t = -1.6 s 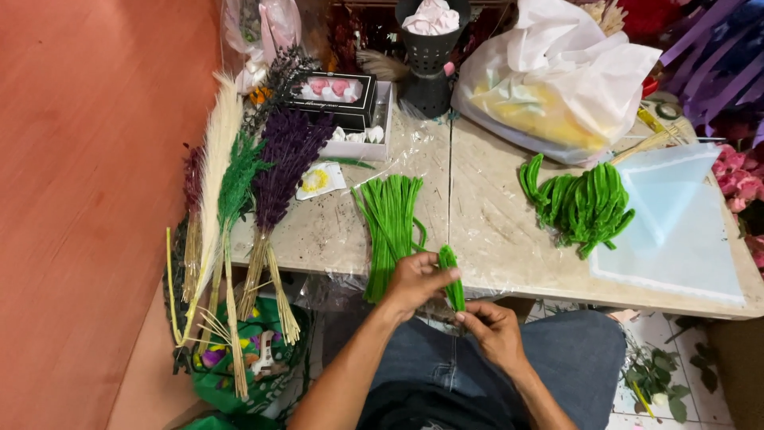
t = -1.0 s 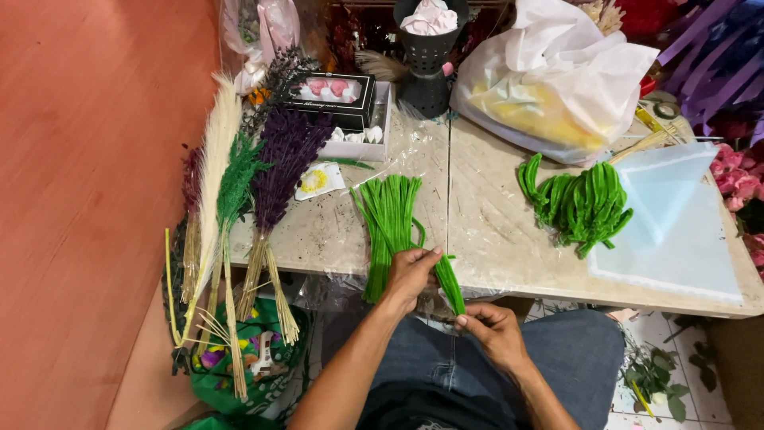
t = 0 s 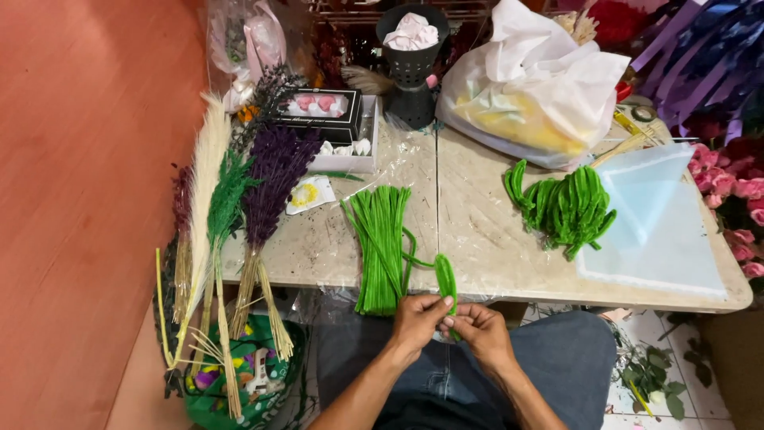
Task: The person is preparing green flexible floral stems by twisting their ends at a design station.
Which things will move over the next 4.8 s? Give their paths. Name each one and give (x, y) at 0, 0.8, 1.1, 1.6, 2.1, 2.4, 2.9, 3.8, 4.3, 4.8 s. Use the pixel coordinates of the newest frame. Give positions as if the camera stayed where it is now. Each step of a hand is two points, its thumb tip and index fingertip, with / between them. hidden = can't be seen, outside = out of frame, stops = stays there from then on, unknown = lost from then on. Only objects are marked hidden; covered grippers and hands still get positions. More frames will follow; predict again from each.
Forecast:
green pipe-cleaner leaf: (446, 284) (451, 277) (456, 282) (573, 227) (612, 188) (592, 191) hidden hidden hidden hidden
left hand: (452, 299)/(447, 317) (465, 304)/(461, 316) (465, 303)/(448, 308) (455, 329)/(461, 318) (417, 331)/(428, 324) (415, 326)/(425, 320) (399, 255)/(387, 273) (380, 259)/(377, 235) (393, 259)/(394, 262) (393, 245)/(398, 244)
right hand: (448, 319)/(445, 315) (455, 316)/(454, 326) (453, 320)/(456, 335) (575, 266)/(559, 268) (611, 204)/(621, 215) (589, 242)/(591, 244) (529, 292)/(526, 296) (524, 296)/(520, 302) stops

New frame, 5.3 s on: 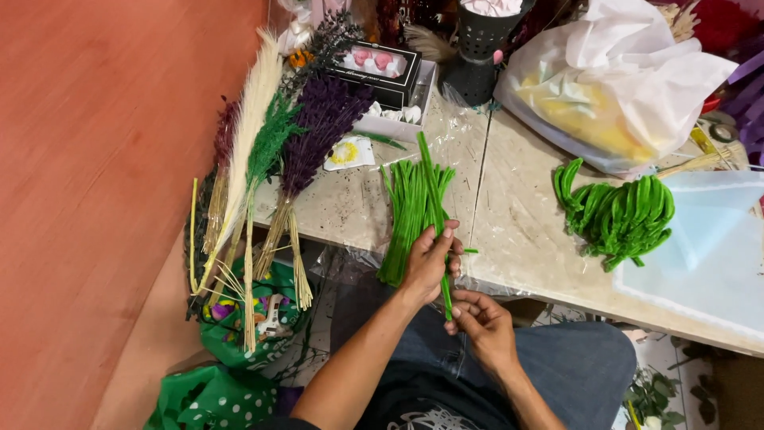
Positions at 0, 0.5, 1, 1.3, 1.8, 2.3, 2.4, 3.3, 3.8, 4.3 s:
pair of green pipe cleaners: (438, 225) (445, 216) (446, 217) (461, 224) (503, 266) (496, 269) (492, 264) (479, 273) (487, 274) (477, 287)
left hand: (449, 231)/(457, 226) (455, 240)/(463, 231) (459, 242)/(467, 235) (466, 254)/(474, 252) (481, 291)/(483, 279) (484, 281)/(485, 275) (477, 274)/(480, 269) (472, 273)/(473, 275) (479, 274)/(484, 274) (481, 267)/(483, 262)
right hand: (455, 309)/(452, 295) (453, 316)/(454, 298) (449, 317)/(457, 299) (482, 294)/(482, 283) (502, 260)/(495, 257) (494, 267)/(490, 260) (490, 273)/(491, 264) (489, 280)/(483, 272) (489, 278)/(484, 274) (494, 261)/(491, 260)

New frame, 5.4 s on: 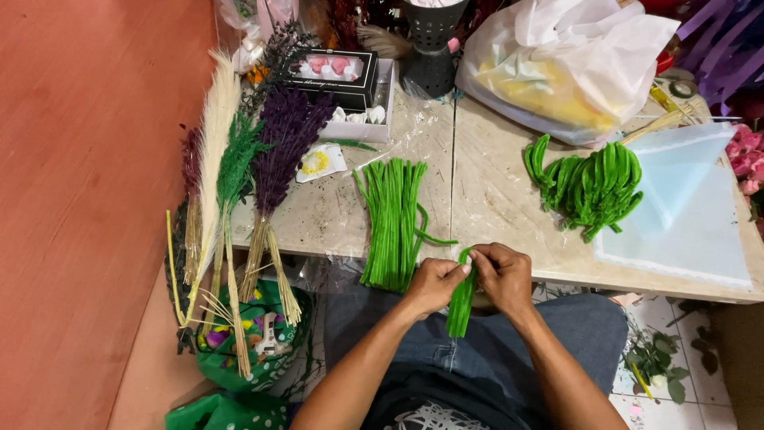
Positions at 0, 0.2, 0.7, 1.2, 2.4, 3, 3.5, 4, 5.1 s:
pair of green pipe cleaners: (462, 291) (460, 292) (455, 284) (452, 258) (461, 310) (463, 309) (462, 303) (455, 279) (458, 271)
left hand: (464, 267)/(457, 287) (465, 269)/(455, 287) (458, 261)/(451, 280) (446, 259)/(449, 265) (452, 287)/(456, 290) (451, 285)/(454, 285) (448, 275)/(452, 276) (451, 267)/(454, 266) (446, 267)/(449, 272)
right hand: (472, 251)/(469, 252) (469, 254)/(467, 254) (468, 261)/(463, 243) (457, 279)/(454, 264) (463, 283)/(451, 281) (463, 281)/(451, 278) (459, 276)/(458, 274) (462, 278)/(452, 264) (457, 276)/(450, 264)

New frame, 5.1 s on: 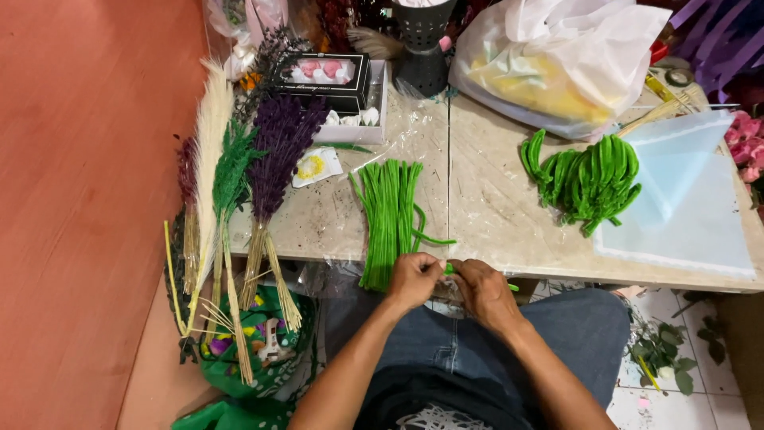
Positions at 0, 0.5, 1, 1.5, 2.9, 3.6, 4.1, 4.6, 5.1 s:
pair of green pipe cleaners: (455, 270) (456, 272) (455, 279) (456, 277) (458, 296) (461, 284) (459, 270) (434, 283) (466, 299)
left hand: (443, 266)/(446, 271) (445, 267)/(444, 274) (446, 270)/(442, 277) (442, 264)/(433, 268) (460, 269)/(456, 268) (460, 271)/(462, 263) (429, 243)/(427, 235) (420, 235)/(417, 228) (406, 226)/(401, 218)
right hand: (454, 275)/(446, 263) (447, 273)/(444, 263) (453, 279)/(447, 283) (462, 286)/(461, 305) (461, 281)/(459, 278) (461, 281)/(463, 272) (463, 292)/(469, 293) (454, 314)/(448, 310) (475, 310)/(468, 302)

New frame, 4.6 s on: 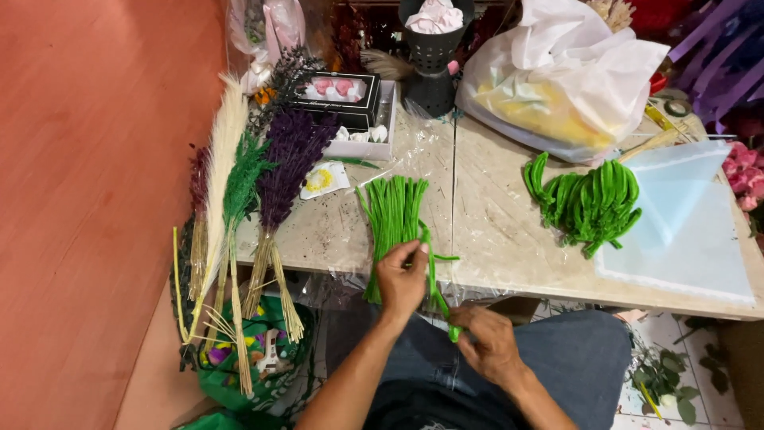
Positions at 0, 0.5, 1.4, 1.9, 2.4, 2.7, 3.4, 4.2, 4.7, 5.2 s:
pair of green pipe cleaners: (438, 297) (469, 314) (455, 292) (464, 306) (472, 298) (473, 297) (470, 316) (470, 294) (460, 299) (472, 285)
left hand: (426, 249)/(422, 242) (412, 240)/(408, 232) (456, 277)/(469, 274) (469, 292)/(466, 300) (447, 307)/(458, 304) (461, 309)/(468, 306) (464, 317)/(466, 326) (462, 297)/(466, 302) (455, 298)/(455, 305) (460, 299)/(466, 292)
right hand: (457, 328)/(451, 324) (478, 325)/(472, 317) (465, 305)/(458, 288) (480, 307)/(470, 275) (521, 282)/(506, 275) (509, 279)/(497, 275) (477, 309)/(480, 316) (480, 294)/(479, 308) (473, 304)/(460, 290) (470, 290)/(486, 307)

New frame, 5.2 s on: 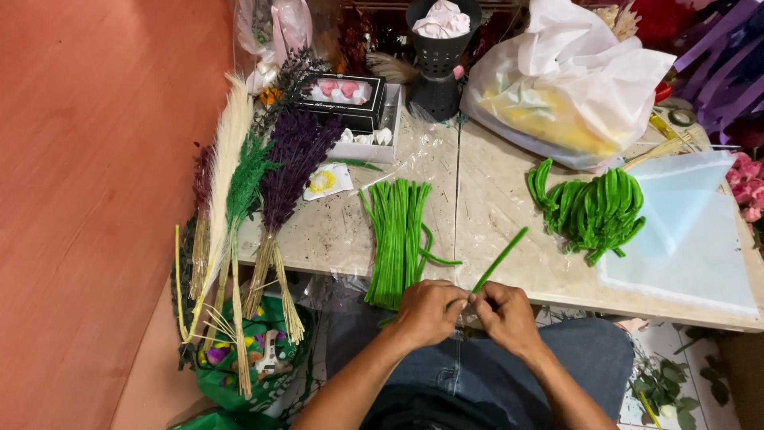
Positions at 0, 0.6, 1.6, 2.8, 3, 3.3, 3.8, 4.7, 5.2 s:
pair of green pipe cleaners: (475, 290) (471, 303) (467, 292) (459, 321) (464, 321) (457, 320) (460, 323) (464, 318) (471, 311)
left hand: (463, 304)/(469, 297) (464, 298)/(470, 297) (458, 299)/(460, 291) (461, 302)/(465, 300) (461, 303)/(465, 301) (462, 307)/(460, 301) (460, 309)/(463, 312) stops
right hand: (473, 295)/(489, 312) (474, 292)/(470, 308) (473, 301)/(480, 273) (469, 286)/(466, 286) (466, 287)/(465, 286) (466, 285)/(466, 284) (464, 294)/(462, 293) (476, 287)/(475, 284) (477, 290)/(472, 288)

